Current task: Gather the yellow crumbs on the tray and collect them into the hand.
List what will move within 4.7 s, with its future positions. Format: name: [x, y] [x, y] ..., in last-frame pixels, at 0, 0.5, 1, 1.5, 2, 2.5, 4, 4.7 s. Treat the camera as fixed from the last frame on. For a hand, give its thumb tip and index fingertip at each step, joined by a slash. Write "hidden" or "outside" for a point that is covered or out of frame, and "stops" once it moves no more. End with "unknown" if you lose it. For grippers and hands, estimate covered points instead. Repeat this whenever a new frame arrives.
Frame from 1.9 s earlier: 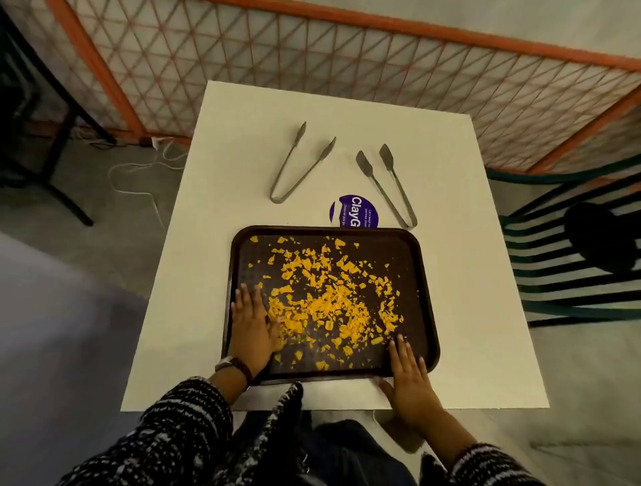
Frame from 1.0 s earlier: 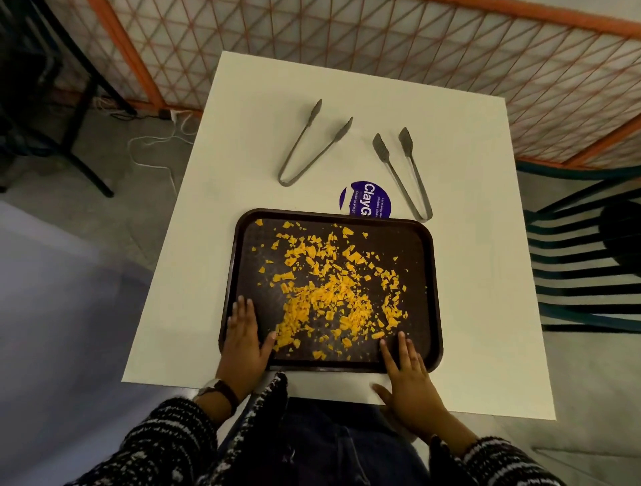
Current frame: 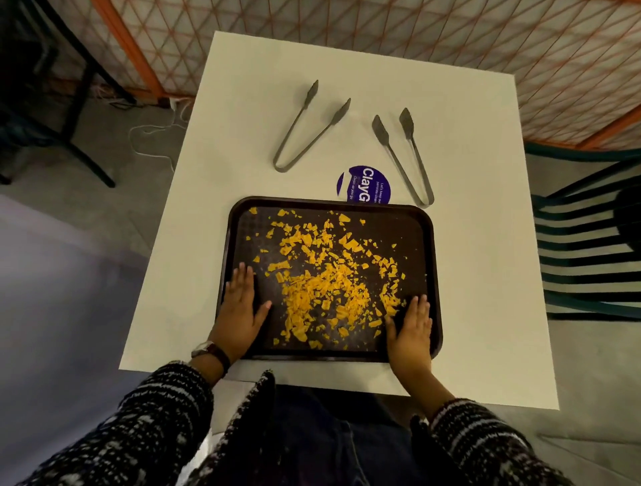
left hand: [271, 300]/[244, 266] [277, 307]/[251, 274] [277, 309]/[250, 275] [279, 309]/[252, 276] [279, 308]/[253, 276] stops
right hand: [389, 315]/[417, 296] [327, 320]/[349, 285] [351, 325]/[389, 314] [378, 301]/[411, 283] [325, 312]/[349, 280] [373, 292]/[399, 269] [386, 286]/[411, 266] [386, 267]/[411, 247]

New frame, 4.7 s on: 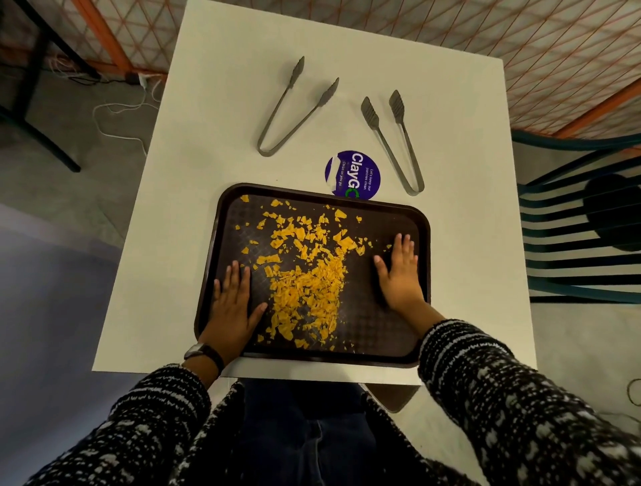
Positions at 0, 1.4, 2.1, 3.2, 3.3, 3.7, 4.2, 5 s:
yellow crumbs: [306, 279] [311, 280] [312, 280] [317, 285] [318, 284] [313, 282] [312, 281] [312, 289]
left hand: [267, 299]/[243, 268] [271, 235]/[245, 205] [279, 223]/[251, 195] [324, 253]/[319, 219] [322, 256]/[318, 223] [266, 254]/[249, 223] [281, 248]/[259, 219] [333, 234]/[337, 211]
right hand: [377, 256]/[401, 235] [359, 296]/[380, 266] [361, 296]/[383, 267] [359, 293]/[381, 266] [364, 292]/[384, 265] [350, 240]/[365, 214] [344, 258]/[352, 228] [370, 292]/[378, 268]

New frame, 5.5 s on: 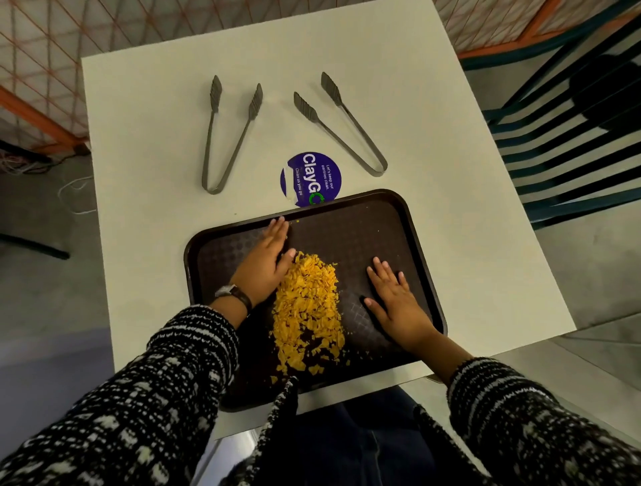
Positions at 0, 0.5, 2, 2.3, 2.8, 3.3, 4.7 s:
yellow crumbs: [306, 311] [313, 315] [301, 320] [303, 320] [299, 323] [299, 318] [297, 311]
left hand: [293, 248]/[286, 220] [308, 274]/[302, 245] [252, 337]/[238, 304] [255, 357]/[237, 319] [260, 372]/[239, 330] [279, 373]/[255, 313] [301, 363]/[259, 307]
right hand: [364, 299]/[368, 265] [363, 302]/[369, 264] [329, 326]/[323, 276] [381, 357]/[365, 289] [324, 346]/[310, 281] [326, 365]/[312, 306] [301, 352]/[299, 289]

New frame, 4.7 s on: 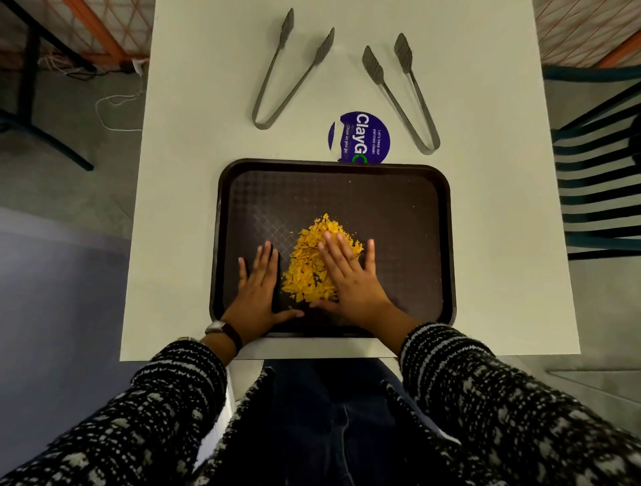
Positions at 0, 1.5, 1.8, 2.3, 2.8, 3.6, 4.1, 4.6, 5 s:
yellow crumbs: [317, 261] [329, 251] [330, 263] [328, 262] [323, 257] [335, 249] [336, 254] [334, 257] [331, 252]
left hand: [309, 310]/[280, 249] [329, 269]/[305, 239] [326, 244]/[312, 215] [317, 245]/[309, 216] [299, 251]/[293, 223] [335, 248]/[342, 230] [332, 238]/[335, 220] [327, 233]/[339, 221] [324, 228]/[336, 218]
right hand: [310, 301]/[323, 241] [341, 265]/[359, 241] [350, 240]/[360, 219] [331, 266]/[350, 234] [302, 288]/[342, 236] [331, 259]/[343, 235] [345, 248]/[346, 231] [347, 236]/[339, 229] [340, 232]/[333, 228]

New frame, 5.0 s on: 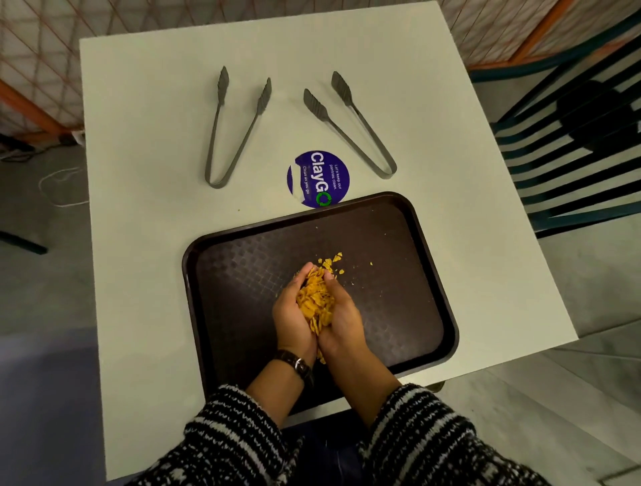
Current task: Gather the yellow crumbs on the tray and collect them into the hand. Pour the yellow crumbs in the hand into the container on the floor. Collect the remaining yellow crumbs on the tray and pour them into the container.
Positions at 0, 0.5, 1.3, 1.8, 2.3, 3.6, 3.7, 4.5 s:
yellow crumbs: [316, 299] [316, 292] [338, 287] [449, 358] [491, 408] [318, 318] stops
left hand: [303, 279]/[312, 265] [297, 276]/[309, 262] [326, 282]/[338, 267] [498, 397]/[517, 384] [510, 404]/[522, 398] [563, 404]/[563, 394] [578, 416]/[579, 401] [289, 325]/[299, 307]
right hand: [320, 278]/[312, 274] [319, 268]/[309, 267] [361, 270]/[337, 270] [531, 382]/[512, 385] [532, 405]/[536, 410] [618, 416]/[595, 403] outside/[621, 412] [373, 331]/[363, 316]

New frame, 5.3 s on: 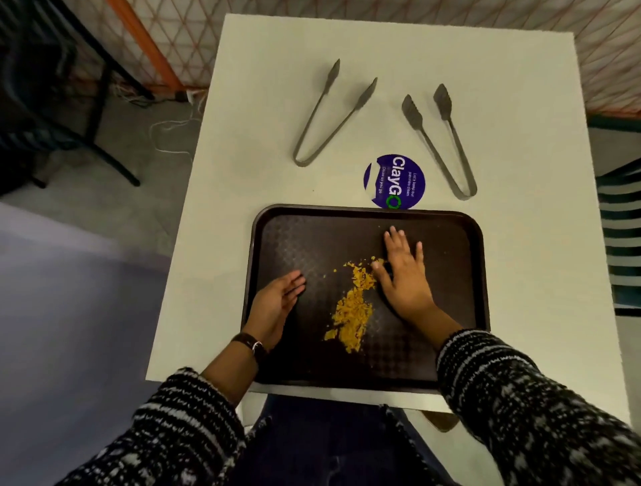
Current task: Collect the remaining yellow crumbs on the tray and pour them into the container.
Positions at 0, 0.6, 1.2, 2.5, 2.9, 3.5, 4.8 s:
yellow crumbs: [353, 309] [349, 318] [358, 318] [331, 296] [363, 308] [399, 322] [499, 427]
left hand: [291, 278]/[303, 272] [298, 282]/[305, 270] [370, 347]/[368, 281] [306, 296]/[316, 273] [343, 316]/[335, 271] [352, 320]/[368, 314] [494, 434]/[515, 430]
right hand: [375, 261]/[387, 233] [370, 303]/[362, 280] [407, 350]/[413, 322] [347, 298]/[343, 284] [391, 286]/[383, 277] [413, 306]/[401, 295] [529, 428]/[517, 419]

